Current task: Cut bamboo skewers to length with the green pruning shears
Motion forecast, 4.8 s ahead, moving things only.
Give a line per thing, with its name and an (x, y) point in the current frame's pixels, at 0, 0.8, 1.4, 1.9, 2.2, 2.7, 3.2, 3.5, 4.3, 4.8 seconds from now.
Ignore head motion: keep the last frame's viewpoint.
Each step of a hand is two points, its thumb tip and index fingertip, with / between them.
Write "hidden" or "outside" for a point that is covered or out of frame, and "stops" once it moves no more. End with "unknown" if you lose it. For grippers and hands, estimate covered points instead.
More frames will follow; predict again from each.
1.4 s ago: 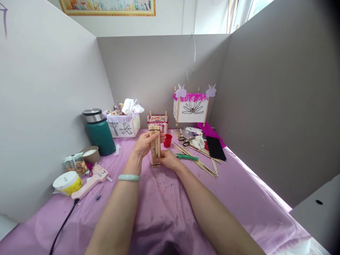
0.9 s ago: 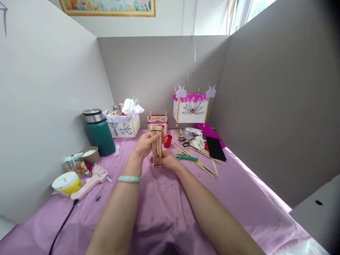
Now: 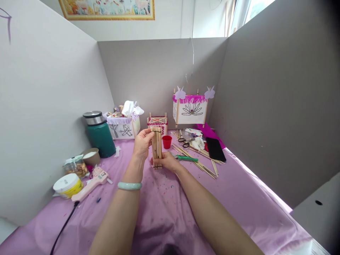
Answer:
left hand: (156, 132)/(154, 130) (155, 131)/(154, 130) (155, 132)/(155, 131) (156, 133)/(155, 131) (156, 133)/(156, 130) (155, 132)/(155, 130) (154, 133)/(155, 130) (155, 133)/(156, 130) (161, 136)/(161, 131) (160, 135)/(159, 132)

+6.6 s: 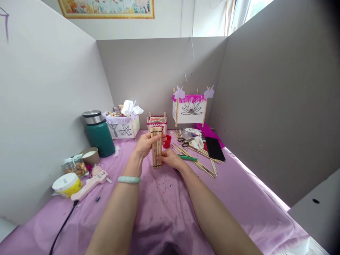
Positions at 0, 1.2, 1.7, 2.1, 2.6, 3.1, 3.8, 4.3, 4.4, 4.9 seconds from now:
right hand: (156, 158)/(156, 160) (159, 132)/(154, 129) (158, 129)/(155, 129) (158, 130)/(157, 132) (155, 132)/(157, 135) (155, 130)/(156, 132) (159, 157)/(159, 159) (157, 158)/(155, 157) (156, 157)/(154, 156) (152, 154)/(151, 154)

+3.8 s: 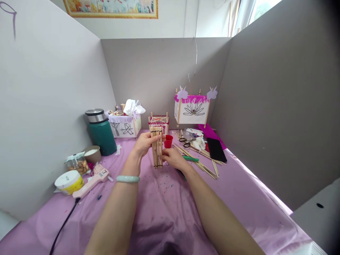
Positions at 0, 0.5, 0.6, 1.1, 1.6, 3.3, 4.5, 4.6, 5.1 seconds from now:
right hand: (160, 157)/(160, 159) (158, 158)/(156, 157) (157, 157)/(155, 156) (154, 154)/(152, 154) (154, 153)/(152, 153) (154, 153)/(154, 155) (155, 154)/(152, 155) (154, 156)/(151, 156) (153, 159)/(152, 158)

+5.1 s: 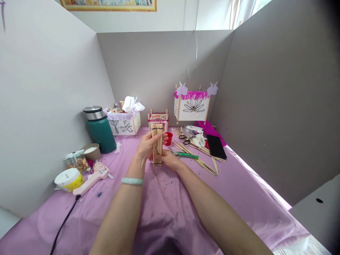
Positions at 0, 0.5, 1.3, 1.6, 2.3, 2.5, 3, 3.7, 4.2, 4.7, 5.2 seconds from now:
left hand: (162, 134)/(162, 133) (162, 138)/(163, 135) (163, 139)/(165, 136) (159, 144)/(160, 141) (159, 144)/(161, 143) (159, 143)/(161, 142) (159, 143)/(161, 142) (163, 142)/(165, 139) stops

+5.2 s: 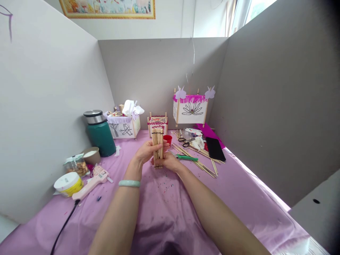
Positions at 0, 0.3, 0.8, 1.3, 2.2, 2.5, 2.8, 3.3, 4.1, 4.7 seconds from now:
left hand: (163, 144)/(166, 142) (161, 133)/(163, 127) (164, 136)/(167, 132) (165, 135)/(168, 130) (163, 134)/(164, 132) (163, 135)/(164, 132) stops

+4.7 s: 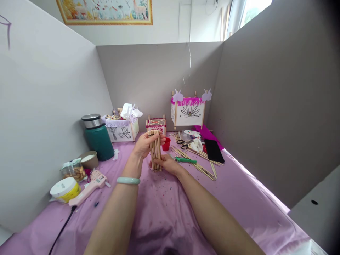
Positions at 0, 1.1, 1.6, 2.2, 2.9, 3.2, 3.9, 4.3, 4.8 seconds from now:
left hand: (160, 135)/(161, 133) (157, 147)/(159, 146) stops
right hand: (152, 160)/(150, 162) (156, 162)/(156, 164) (154, 164)/(154, 163) stops

